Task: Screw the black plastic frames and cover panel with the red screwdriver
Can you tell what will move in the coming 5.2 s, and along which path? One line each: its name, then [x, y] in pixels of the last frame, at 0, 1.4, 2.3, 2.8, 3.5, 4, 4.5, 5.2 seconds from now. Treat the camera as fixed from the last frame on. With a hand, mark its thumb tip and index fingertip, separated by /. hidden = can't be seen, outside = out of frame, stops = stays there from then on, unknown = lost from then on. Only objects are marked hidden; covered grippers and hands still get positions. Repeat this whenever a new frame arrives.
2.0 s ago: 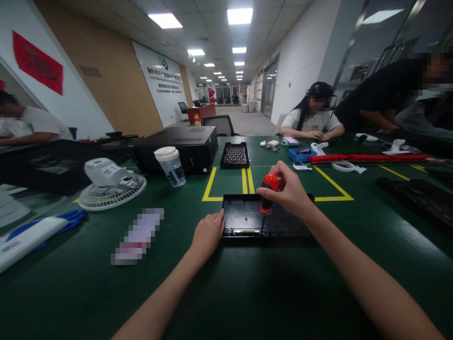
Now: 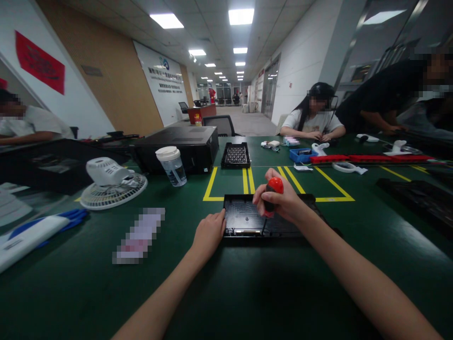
right hand: [261, 195]/[271, 183] [279, 176]/[261, 180] [274, 183]/[265, 181] [276, 188]/[276, 183] [272, 195]/[278, 184] [267, 200]/[276, 185] [266, 200]/[279, 184] [262, 200]/[280, 183]

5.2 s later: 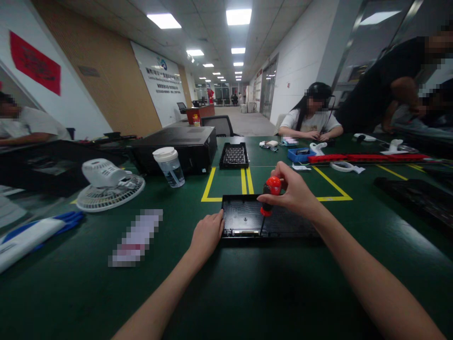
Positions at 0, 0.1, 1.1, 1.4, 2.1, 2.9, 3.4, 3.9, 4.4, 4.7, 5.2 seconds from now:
right hand: [259, 200]/[277, 183] [259, 200]/[277, 183] [262, 192]/[253, 177] [263, 192]/[256, 182] [274, 185]/[268, 192] [279, 177]/[264, 185] [279, 180]/[265, 185] [277, 184]/[274, 183] [276, 186]/[276, 186] [276, 186]/[276, 186] [273, 188]/[275, 187]

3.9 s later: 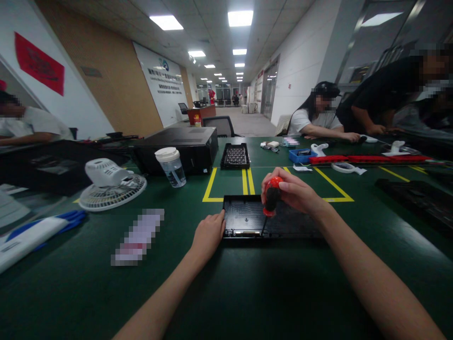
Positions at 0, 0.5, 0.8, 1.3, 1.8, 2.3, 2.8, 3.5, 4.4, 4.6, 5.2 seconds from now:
right hand: [279, 185]/[276, 184] [279, 187]/[279, 186] [279, 187]/[278, 186] [275, 188]/[278, 187] [273, 188]/[278, 188] [267, 187]/[280, 188] [263, 187]/[280, 186] [263, 185]/[281, 190] [263, 183]/[260, 176] [265, 183]/[254, 174] [267, 185]/[267, 185]

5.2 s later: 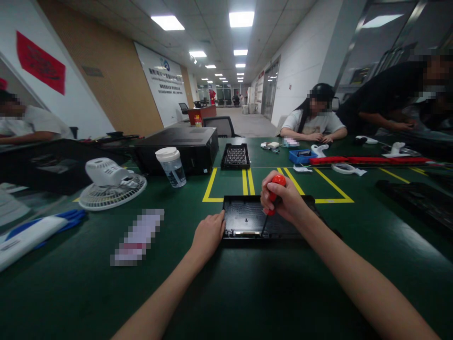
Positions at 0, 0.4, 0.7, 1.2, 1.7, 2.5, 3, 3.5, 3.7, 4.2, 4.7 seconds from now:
right hand: [267, 185]/[267, 185] [276, 183]/[270, 189] [279, 174]/[268, 189] [278, 176]/[266, 188] [280, 178]/[268, 188] [281, 183]/[275, 186] [280, 184]/[278, 185] [280, 187]/[281, 181] [280, 188]/[276, 181] [278, 190]/[266, 181] [275, 192]/[268, 188]

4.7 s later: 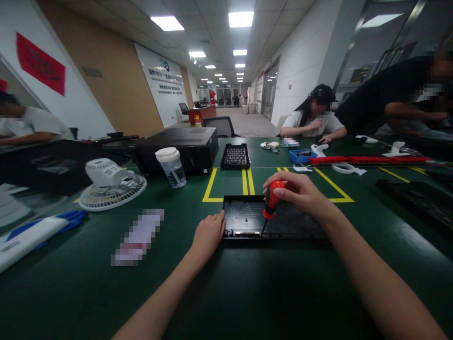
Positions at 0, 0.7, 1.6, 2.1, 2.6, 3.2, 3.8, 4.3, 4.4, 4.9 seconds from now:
right hand: [274, 192]/[267, 188] [272, 190]/[271, 188] [265, 186]/[276, 187] [265, 186]/[279, 187] [266, 182]/[283, 187] [266, 180]/[287, 187] [268, 178]/[273, 178] [275, 192]/[270, 194] [279, 188]/[270, 197] [281, 187]/[270, 203]

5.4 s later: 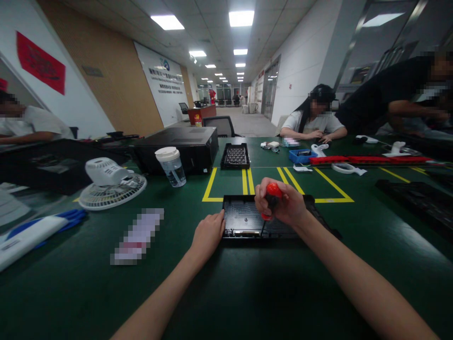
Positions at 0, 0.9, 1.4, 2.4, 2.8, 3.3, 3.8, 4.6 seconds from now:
right hand: [279, 184]/[265, 197] [275, 183]/[264, 192] [273, 183]/[265, 188] [283, 176]/[274, 191] [281, 176]/[271, 189] [278, 176]/[267, 188] [278, 176]/[267, 187] [279, 174]/[270, 184]

